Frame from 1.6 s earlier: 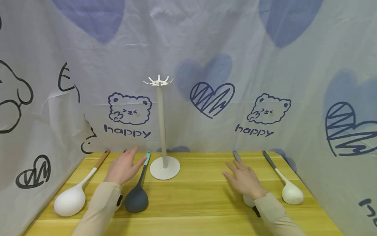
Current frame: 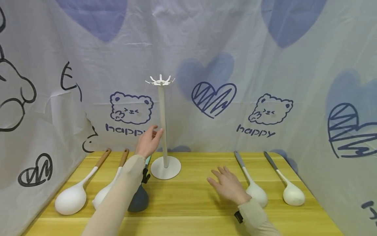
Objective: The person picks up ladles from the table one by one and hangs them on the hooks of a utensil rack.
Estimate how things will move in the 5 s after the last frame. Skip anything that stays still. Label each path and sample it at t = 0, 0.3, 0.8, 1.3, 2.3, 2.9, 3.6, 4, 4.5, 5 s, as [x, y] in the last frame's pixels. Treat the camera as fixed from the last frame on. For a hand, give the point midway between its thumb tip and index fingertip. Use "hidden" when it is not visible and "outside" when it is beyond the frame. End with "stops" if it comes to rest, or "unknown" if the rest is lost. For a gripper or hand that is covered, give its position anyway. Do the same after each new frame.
white utensil rack: [164, 130] [164, 130] [164, 130] [164, 130] [169, 130] [180, 133] [193, 140] stops
left hand: [161, 127] [162, 124] [166, 127] [166, 129] [171, 133] [182, 136] [194, 145] [195, 146] [196, 146] [192, 152]
right hand: [207, 171] [210, 168] [216, 164] [212, 170] [212, 172] [213, 172] [213, 174] [213, 173] [212, 170] [214, 169]

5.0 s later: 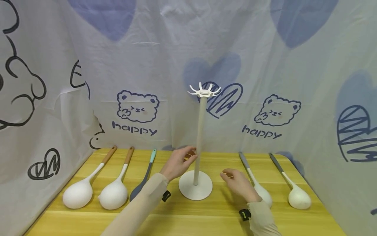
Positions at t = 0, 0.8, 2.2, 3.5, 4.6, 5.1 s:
white ladle with light gray handle: [254, 180] [254, 180] [254, 180] [246, 167] [241, 151] [239, 137]
left hand: [197, 151] [195, 138] [195, 91] [198, 86] [196, 86] [198, 90]
right hand: [218, 169] [237, 164] [248, 171] [237, 162] [233, 146] [232, 134]

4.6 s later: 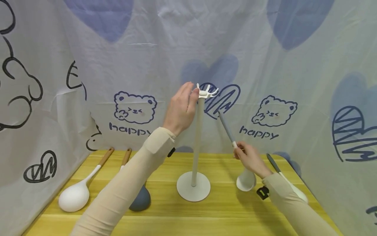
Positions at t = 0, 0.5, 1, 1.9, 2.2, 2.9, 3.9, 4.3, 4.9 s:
white ladle with light gray handle: [239, 151] [237, 138] [233, 132] [229, 131] [229, 131] [226, 132] [214, 134] stops
left hand: [194, 87] [196, 91] [195, 91] [193, 89] [194, 89] [194, 90] [198, 113] [197, 122] [192, 135]
right hand: [230, 146] [230, 134] [227, 130] [222, 128] [223, 129] [220, 130] [210, 137] [214, 140] [232, 145]

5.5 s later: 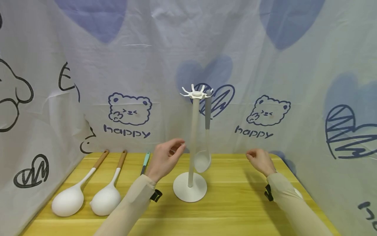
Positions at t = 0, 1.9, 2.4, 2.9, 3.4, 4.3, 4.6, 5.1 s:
cream ladle with dark gray handle: [294, 190] [279, 177] [273, 173] [271, 170] [268, 164] [254, 150] [248, 147] [237, 144]
left hand: [185, 144] [178, 146] [178, 146] [177, 146] [176, 146] [175, 142] [174, 139] [175, 135]
right hand: [242, 152] [272, 171] [268, 171] [266, 169] [263, 163] [250, 149] [244, 148] [234, 144]

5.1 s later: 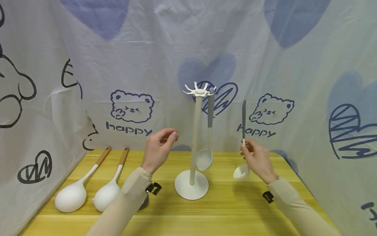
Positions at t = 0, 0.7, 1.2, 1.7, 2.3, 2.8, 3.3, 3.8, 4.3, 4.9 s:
cream ladle with dark gray handle: [244, 143] [237, 142] [232, 140] [230, 138] [230, 137] [231, 136] [233, 133] [234, 134] [234, 135] [237, 134]
left hand: [177, 133] [178, 121] [178, 109] [181, 98] [188, 92] [191, 91] stops
right hand: [236, 143] [230, 142] [226, 141] [223, 137] [224, 137] [226, 136] [228, 134] [229, 135] [228, 136] [232, 134]

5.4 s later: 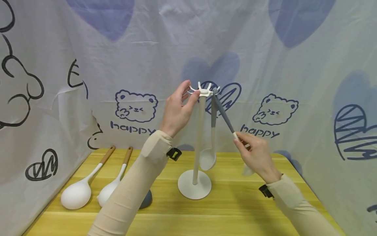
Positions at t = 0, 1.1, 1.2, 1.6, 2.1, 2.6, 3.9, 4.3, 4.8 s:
cream ladle with dark gray handle: [236, 136] [219, 140] stops
left hand: [194, 88] [194, 88] [194, 89] [194, 89] [193, 89] [188, 100] [167, 145] [158, 161] [149, 169]
right hand: [230, 137] [215, 144] [214, 144] [214, 145] [214, 146] [217, 139] [217, 121] [220, 122] [220, 127]

